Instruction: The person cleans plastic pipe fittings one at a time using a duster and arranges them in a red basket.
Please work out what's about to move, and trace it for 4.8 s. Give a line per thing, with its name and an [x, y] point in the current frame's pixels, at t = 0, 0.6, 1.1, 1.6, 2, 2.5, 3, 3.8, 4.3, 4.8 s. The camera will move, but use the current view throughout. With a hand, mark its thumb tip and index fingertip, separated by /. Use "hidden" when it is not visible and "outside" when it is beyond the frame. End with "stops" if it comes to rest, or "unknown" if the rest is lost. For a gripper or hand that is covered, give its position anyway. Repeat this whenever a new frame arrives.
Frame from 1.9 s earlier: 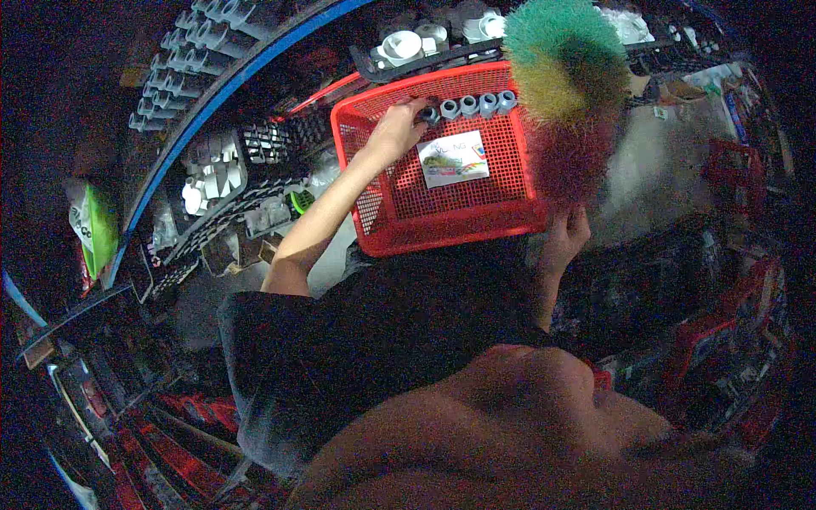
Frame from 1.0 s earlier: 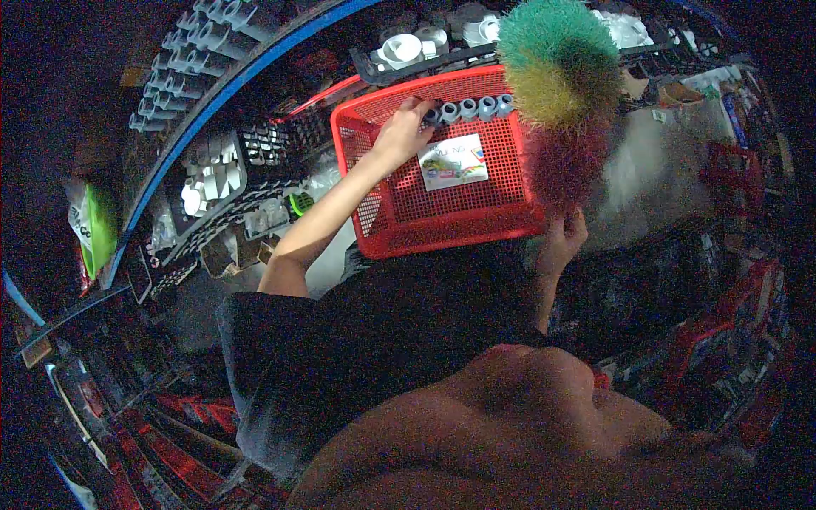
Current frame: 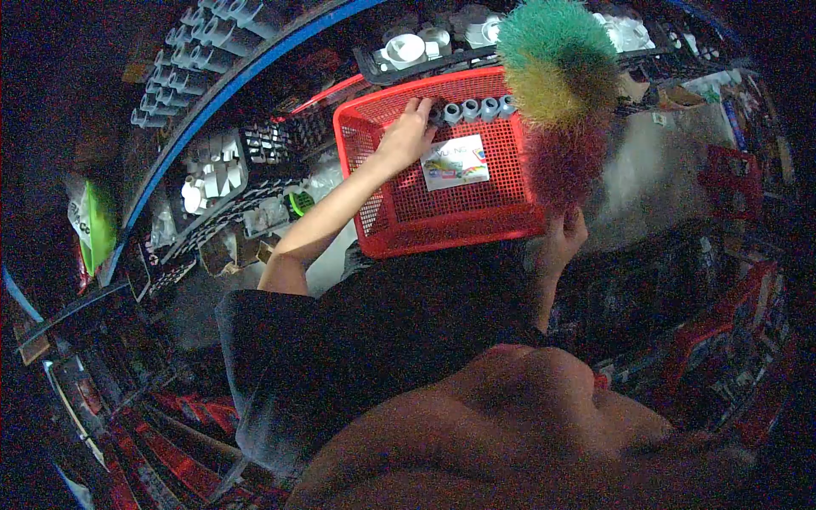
green, yellow and pink duster: [561, 98] [563, 92] [553, 92] [466, 94] [465, 96] [473, 75] [441, 94] [440, 95] [412, 108] [426, 103]
left hand: [430, 128]/[428, 99] [310, 41]/[281, 21] [290, 31]/[260, 12] [453, 141]/[447, 79] [446, 124]/[376, 48] [425, 118]/[438, 117] [390, 97]/[405, 85] [405, 106]/[415, 98] [366, 99]/[372, 84] [382, 98]/[386, 78]
right hand: [555, 206]/[558, 196] [558, 203]/[559, 192] [555, 206]/[556, 192] [510, 214]/[515, 195] [504, 214]/[504, 198] [505, 198]/[505, 189] [492, 209]/[490, 193] [484, 215]/[480, 198] [482, 219]/[477, 194] [479, 222]/[475, 203]

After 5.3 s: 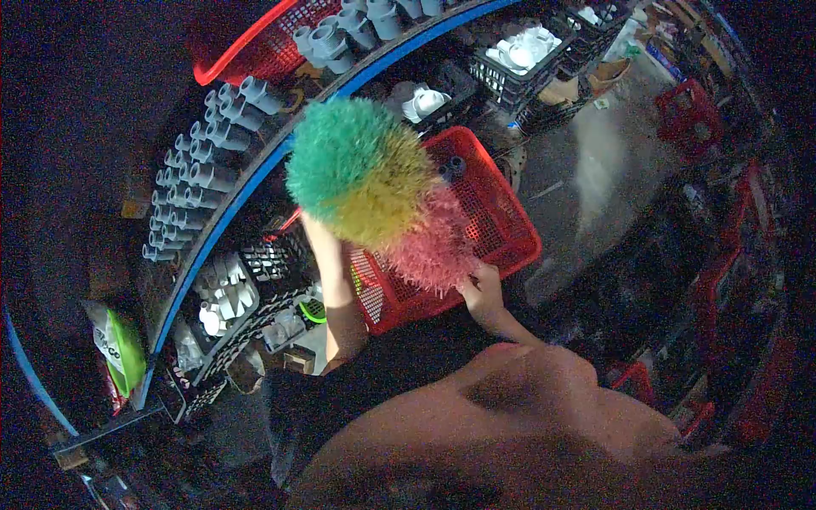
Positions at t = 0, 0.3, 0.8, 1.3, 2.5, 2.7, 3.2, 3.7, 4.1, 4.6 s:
green, yellow and pink duster: [379, 194] [385, 179] [385, 180] [368, 190] [375, 193] [372, 187] [379, 182] [379, 197] [385, 183] [388, 172]
left hand: [328, 200]/[339, 189] [357, 202]/[366, 198] [374, 205]/[377, 196] [385, 208]/[396, 198] [338, 208]/[316, 191] [368, 221]/[346, 200] [355, 212]/[342, 196] [359, 213]/[359, 201] [372, 213]/[356, 198] [350, 209]/[329, 187]
right hand: [456, 275]/[447, 258] [463, 264]/[457, 246] [462, 267]/[456, 254] [455, 263]/[454, 244] [473, 259]/[474, 243] [470, 260]/[470, 242] [476, 257]/[476, 236] [479, 263]/[478, 247] [477, 264]/[475, 246] [480, 254]/[479, 246]

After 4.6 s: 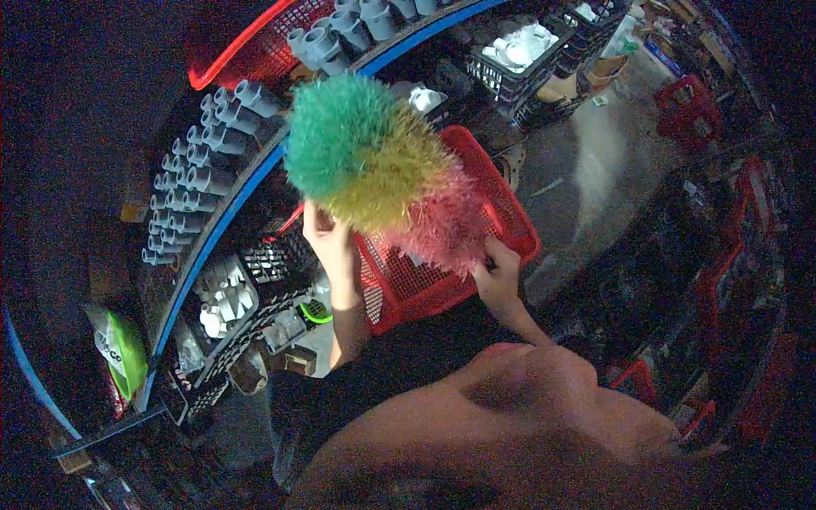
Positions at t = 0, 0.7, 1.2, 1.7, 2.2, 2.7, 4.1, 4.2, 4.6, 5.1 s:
green, yellow and pink duster: [384, 173] [374, 196] [398, 174] [390, 170] [400, 171] [452, 131] [478, 140] [477, 140] [478, 141] [484, 140]
gray plastic pipe fitting: hidden hidden [327, 198] [342, 205] [353, 194] [356, 199] [379, 210] stops
left hand: [346, 210]/[325, 189] [357, 243]/[348, 216] [350, 210]/[334, 174] [370, 204]/[342, 179] [354, 205]/[357, 181] [367, 211]/[351, 193] [376, 221]/[374, 200] stops
right hand: [477, 254]/[476, 245] [465, 271]/[460, 250] [454, 263]/[449, 262] [445, 260]/[439, 258] [456, 256]/[452, 263] [485, 232]/[483, 232] [492, 235]/[494, 229] [498, 231]/[499, 234] [498, 231]/[499, 237] [502, 228]/[502, 231]

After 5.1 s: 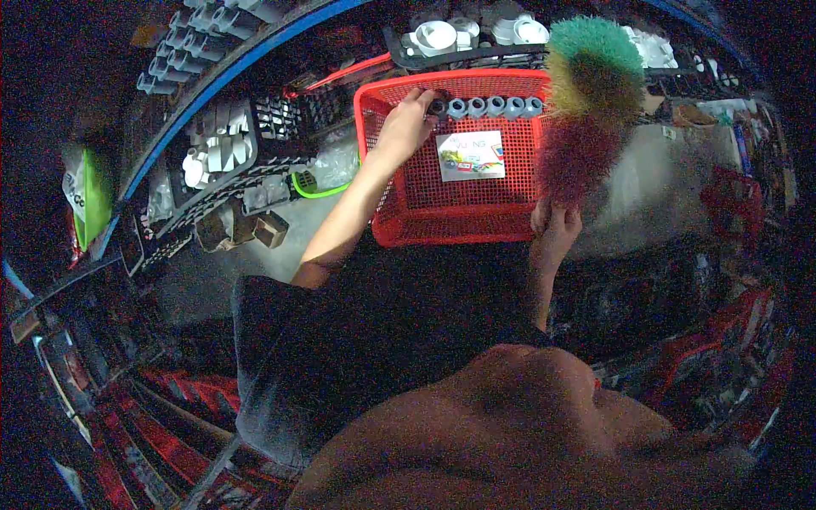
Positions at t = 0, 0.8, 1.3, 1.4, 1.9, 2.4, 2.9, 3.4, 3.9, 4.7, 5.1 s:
green, yellow and pink duster: [588, 106] [588, 104] [579, 97] [576, 93] [487, 71] [486, 70] [534, 77] [491, 69] [501, 69] [448, 87] [477, 77]
gray plastic pipe fitting: hidden hidden [285, 49] [352, 62] [457, 136] [447, 122] [480, 124] [450, 126] [466, 128] hidden hidden
left hand: [431, 117]/[434, 95] [276, 0]/outside [293, 62]/[250, 72] [350, 77]/[311, 61] [461, 142]/[459, 125] [453, 130]/[447, 115] [464, 124]/[466, 101] [457, 143]/[449, 100] [476, 153]/[468, 130] [399, 103]/[396, 72] [412, 102]/[412, 89]
right hand: [560, 195]/[557, 198] [560, 197]/[558, 197] [557, 193]/[555, 192] [553, 196]/[554, 195] [514, 191]/[516, 173] [517, 198]/[517, 177] [526, 206]/[531, 188] [511, 203]/[512, 184] [513, 199]/[511, 183] [499, 210]/[495, 194] [507, 202]/[506, 186]

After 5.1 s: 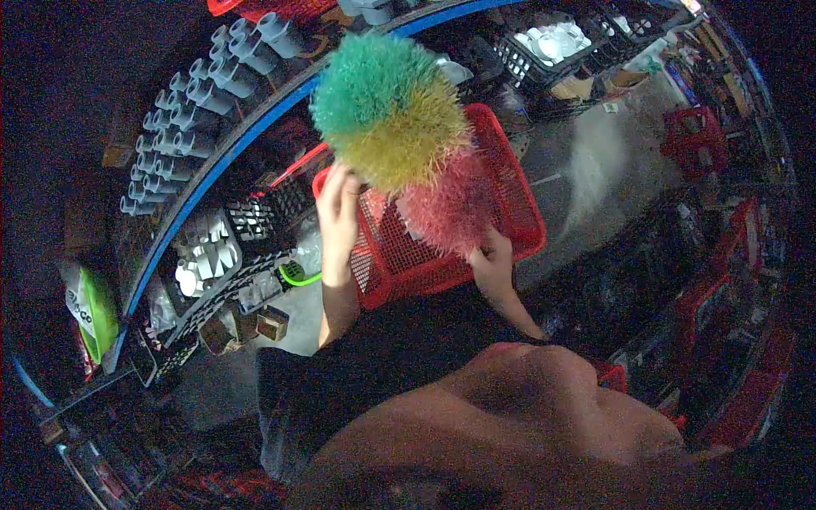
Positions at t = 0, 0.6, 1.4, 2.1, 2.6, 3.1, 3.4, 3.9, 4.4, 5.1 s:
green, yellow and pink duster: [407, 140] [379, 165] [355, 175] [410, 155] [425, 140] [426, 141] [397, 162] [395, 162] [421, 156] [442, 134]
gray plastic pipe fitting: hidden hidden hidden hidden hidden [411, 212] [378, 215] hidden hidden hidden
left hand: [357, 182]/[356, 170] [354, 186]/[341, 169] [380, 204]/[391, 187] [390, 202]/[393, 180] [391, 185]/[393, 169] [391, 200]/[390, 199] [378, 205]/[368, 178] [374, 201]/[358, 170] [402, 210]/[407, 198] [403, 180]/[400, 160]
right hand: [466, 242]/[461, 229] [460, 251]/[454, 231] [455, 248]/[449, 231] [471, 258]/[472, 234] [472, 249]/[469, 223] [474, 251]/[471, 235] [457, 265]/[453, 249] [471, 256]/[466, 242] [468, 258]/[465, 238] [481, 247]/[484, 228]

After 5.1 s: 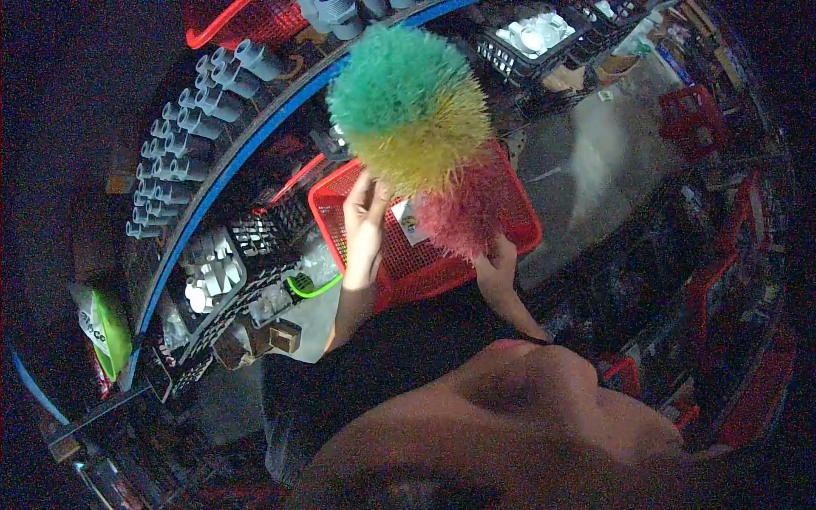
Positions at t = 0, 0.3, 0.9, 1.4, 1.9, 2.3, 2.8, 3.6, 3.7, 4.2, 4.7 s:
green, yellow and pink duster: [425, 139] [375, 182] [478, 119] [469, 127] [470, 129] [469, 129] [484, 126] [488, 127] [492, 125] [483, 127] [482, 124]
left hand: [387, 188]/[384, 168] [365, 209]/[356, 183] [355, 206]/[350, 192] [357, 199]/[358, 183] [363, 198]/[352, 180] [366, 196]/[352, 178] [366, 199]/[353, 180] [241, 204]/[214, 199] [202, 197]/[174, 201] [203, 159]/[167, 172] [245, 114]/[224, 84]
right hand: [473, 247]/[475, 228] [465, 258]/[461, 240] [507, 221]/[508, 205] [504, 223]/[504, 209] [505, 223]/[506, 209] [505, 223]/[504, 206] [510, 223]/[510, 211] [518, 218]/[515, 207] [515, 218]/[516, 203] stops

